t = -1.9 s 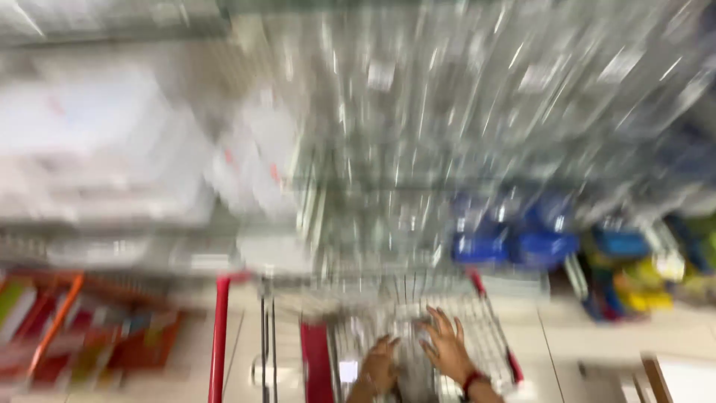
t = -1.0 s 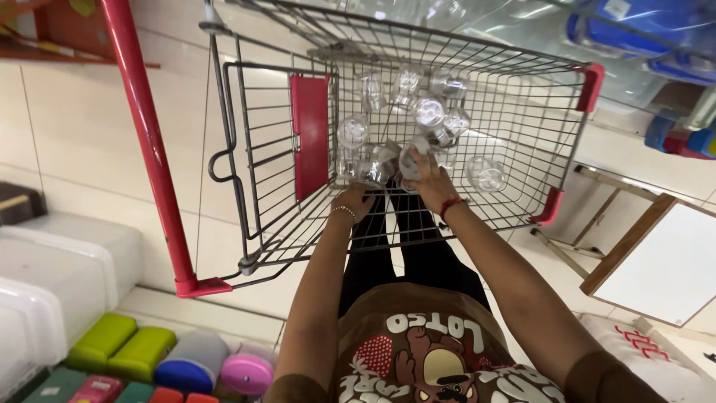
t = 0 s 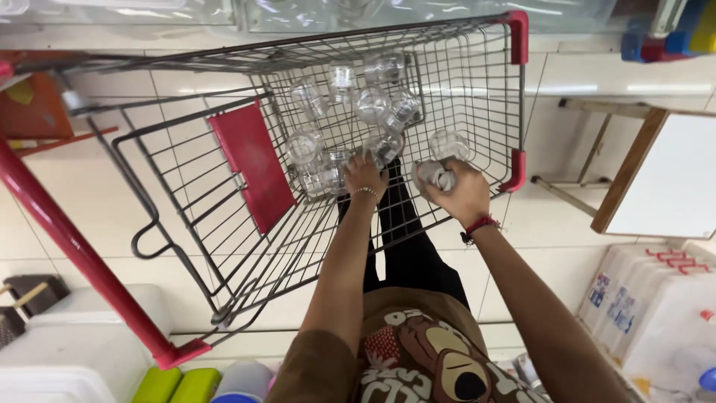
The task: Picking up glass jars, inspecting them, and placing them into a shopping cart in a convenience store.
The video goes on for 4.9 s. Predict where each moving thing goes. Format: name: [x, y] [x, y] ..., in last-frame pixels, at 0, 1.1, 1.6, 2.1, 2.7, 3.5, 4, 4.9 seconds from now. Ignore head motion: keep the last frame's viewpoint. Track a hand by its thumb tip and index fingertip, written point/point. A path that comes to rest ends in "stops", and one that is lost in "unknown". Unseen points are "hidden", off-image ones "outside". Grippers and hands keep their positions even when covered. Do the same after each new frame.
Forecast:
grey wiping cloth: [434, 177] [449, 173] [432, 259] [408, 287] [413, 279] [424, 272] [441, 254] [413, 262]
clear lidded jar: [384, 149] [392, 221] [395, 277] [391, 273] [391, 275] [393, 279] [401, 321] [379, 295]
left hand: [387, 174]/[365, 150] [390, 232]/[381, 173] [412, 272]/[389, 212] [403, 260]/[395, 218] [401, 263]/[388, 210] [405, 266]/[388, 212] [418, 284]/[394, 241] [386, 273]/[361, 229]
right hand: [426, 183]/[443, 170] [448, 190]/[464, 162] [421, 278]/[432, 255] [406, 293]/[410, 275] [406, 280]/[404, 273] [409, 276]/[414, 261] [427, 252]/[443, 232] [394, 264]/[399, 246]

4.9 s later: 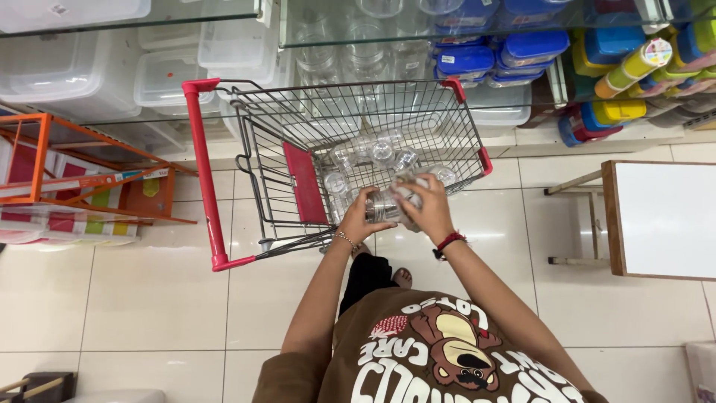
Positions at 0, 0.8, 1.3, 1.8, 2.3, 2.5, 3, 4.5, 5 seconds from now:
grey wiping cloth: [412, 199] [405, 199] [399, 193] [409, 194] [432, 200] [430, 197] [425, 189] hidden hidden
clear lidded jar: [387, 206] [380, 204] [373, 203] [375, 195] [395, 188] [395, 204] [388, 200] outside hidden
left hand: [394, 227]/[375, 190] [385, 202]/[373, 196] [387, 216]/[376, 186] [393, 207]/[374, 190] [398, 212]/[378, 187] [403, 232]/[383, 197] [400, 228]/[382, 188] outside outside
right hand: [398, 200]/[400, 185] [399, 209]/[396, 191] [382, 208]/[381, 190] [403, 207]/[401, 189] [438, 189]/[446, 179] [405, 213]/[427, 181] [399, 210]/[430, 184] outside outside

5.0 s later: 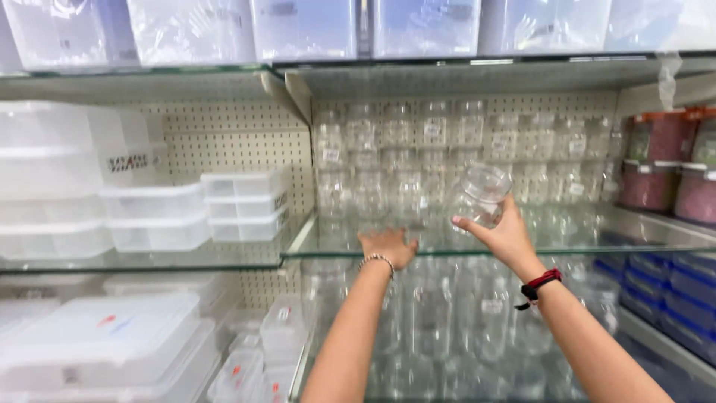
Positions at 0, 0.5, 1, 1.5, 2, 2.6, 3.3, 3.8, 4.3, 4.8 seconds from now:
clear lidded jar: [481, 196] [451, 198] [449, 201] [462, 152] [419, 146] [416, 137] [416, 137] [416, 137] hidden hidden
left hand: [419, 238]/[401, 225] [428, 254]/[409, 230] [425, 257]/[408, 237] [420, 253]/[377, 243] [416, 247]/[384, 238] [414, 244]/[383, 233] [413, 239]/[375, 226] [404, 241]/[395, 237] outside outside
right hand: [460, 221]/[488, 188] [437, 221]/[472, 216] [439, 241]/[474, 214] [445, 198]/[488, 174] [405, 180]/[438, 166] [408, 208]/[441, 185] [394, 206]/[430, 189] [424, 227]/[445, 203] outside outside

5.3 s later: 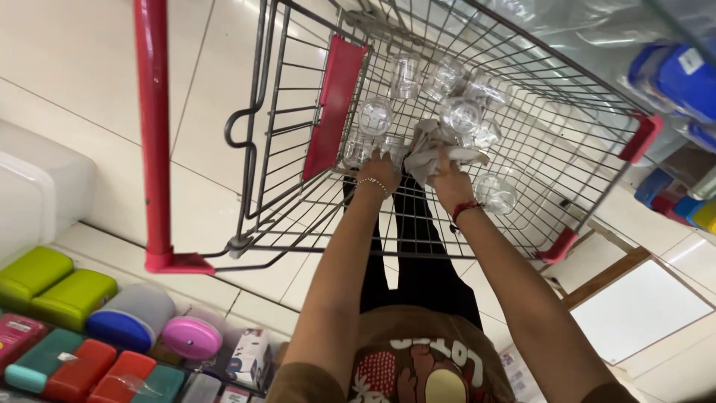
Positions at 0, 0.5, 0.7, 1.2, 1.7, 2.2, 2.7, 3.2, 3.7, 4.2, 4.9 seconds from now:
grey wiping cloth: [431, 154] [439, 149] [440, 173] [488, 203] [554, 278] [504, 293] [506, 306] [502, 303] [503, 298] [493, 283] [532, 272]
clear lidded jar: [388, 153] [413, 147] [423, 145] [444, 183] [475, 253] [454, 226] [462, 236] [460, 233] [459, 227] [456, 221] [473, 227]
left hand: [398, 175]/[387, 153] [409, 168]/[402, 129] [410, 170]/[408, 138] [431, 209]/[449, 155] [468, 285]/[481, 230] [451, 263]/[442, 217] [465, 272]/[476, 211] [467, 271]/[474, 209] [466, 269]/[471, 203] [460, 260]/[468, 197] [468, 269]/[467, 202]
right hand: [427, 178]/[438, 148] [434, 189]/[443, 174] [437, 191]/[458, 185] [490, 203]/[507, 188] [564, 266]/[586, 256] [480, 296]/[494, 288] [499, 312]/[508, 297] [491, 311]/[495, 298] [493, 306]/[494, 294] [495, 300]/[489, 285] [514, 276]/[520, 259]

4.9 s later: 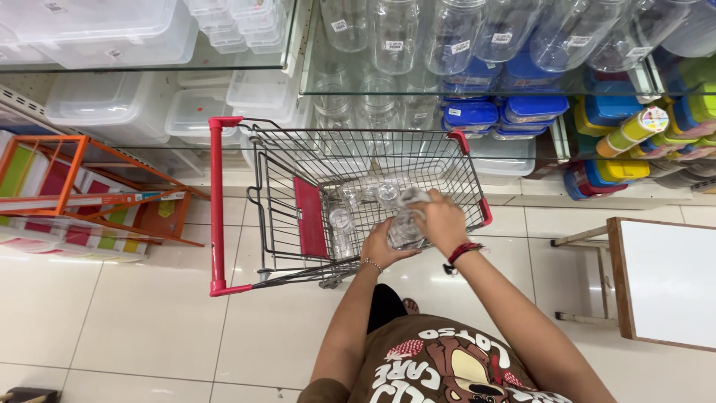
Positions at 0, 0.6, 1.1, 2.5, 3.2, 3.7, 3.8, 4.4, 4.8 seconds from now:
grey wiping cloth: [415, 209] [413, 204] [429, 192] [423, 212] [422, 199] [406, 221] stops
clear lidded jar: [404, 229] [398, 194] [398, 200] [379, 192] [378, 196] [384, 213] [389, 207] [450, 57] outside
left hand: [419, 256]/[393, 219] [391, 197]/[388, 186] [378, 188]/[394, 186] [355, 188]/[383, 191] [363, 188]/[379, 193] [397, 214]/[378, 214] [400, 206]/[379, 203] [418, 63]/[427, 42] outside
right hand: [414, 220]/[407, 208] [406, 221]/[401, 202] [415, 207]/[415, 185] [415, 209]/[415, 197] [407, 201]/[407, 185] [412, 215]/[406, 206] [408, 214]/[403, 202] [432, 89]/[460, 36] outside

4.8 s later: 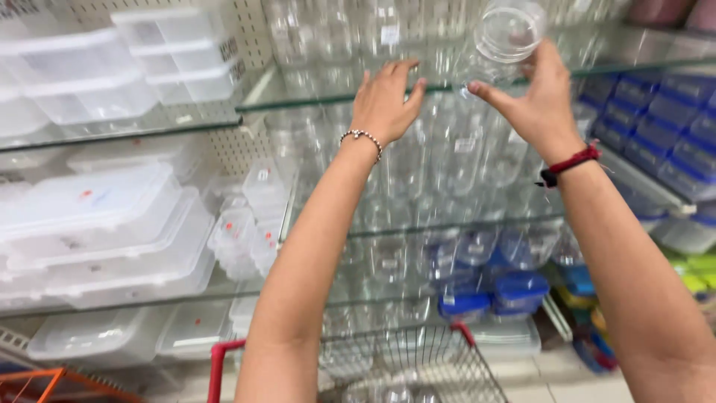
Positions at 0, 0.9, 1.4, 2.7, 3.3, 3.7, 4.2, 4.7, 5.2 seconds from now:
grey wiping cloth: outside outside outside outside outside outside outside outside [415, 402]
clear lidded jar: [500, 47] [431, 58] [427, 52] [428, 27] hidden hidden hidden hidden hidden
left hand: [422, 82]/[413, 61] [414, 98]/[388, 95] [413, 96]/[381, 84] [397, 71]/[382, 49] [395, 388]/[388, 349] outside outside outside outside
right hand: [471, 88]/[515, 44] [429, 68]/[448, 48] [430, 63]/[445, 45] [425, 38]/[415, 26] [424, 366]/[415, 340] outside outside outside outside/[439, 396]

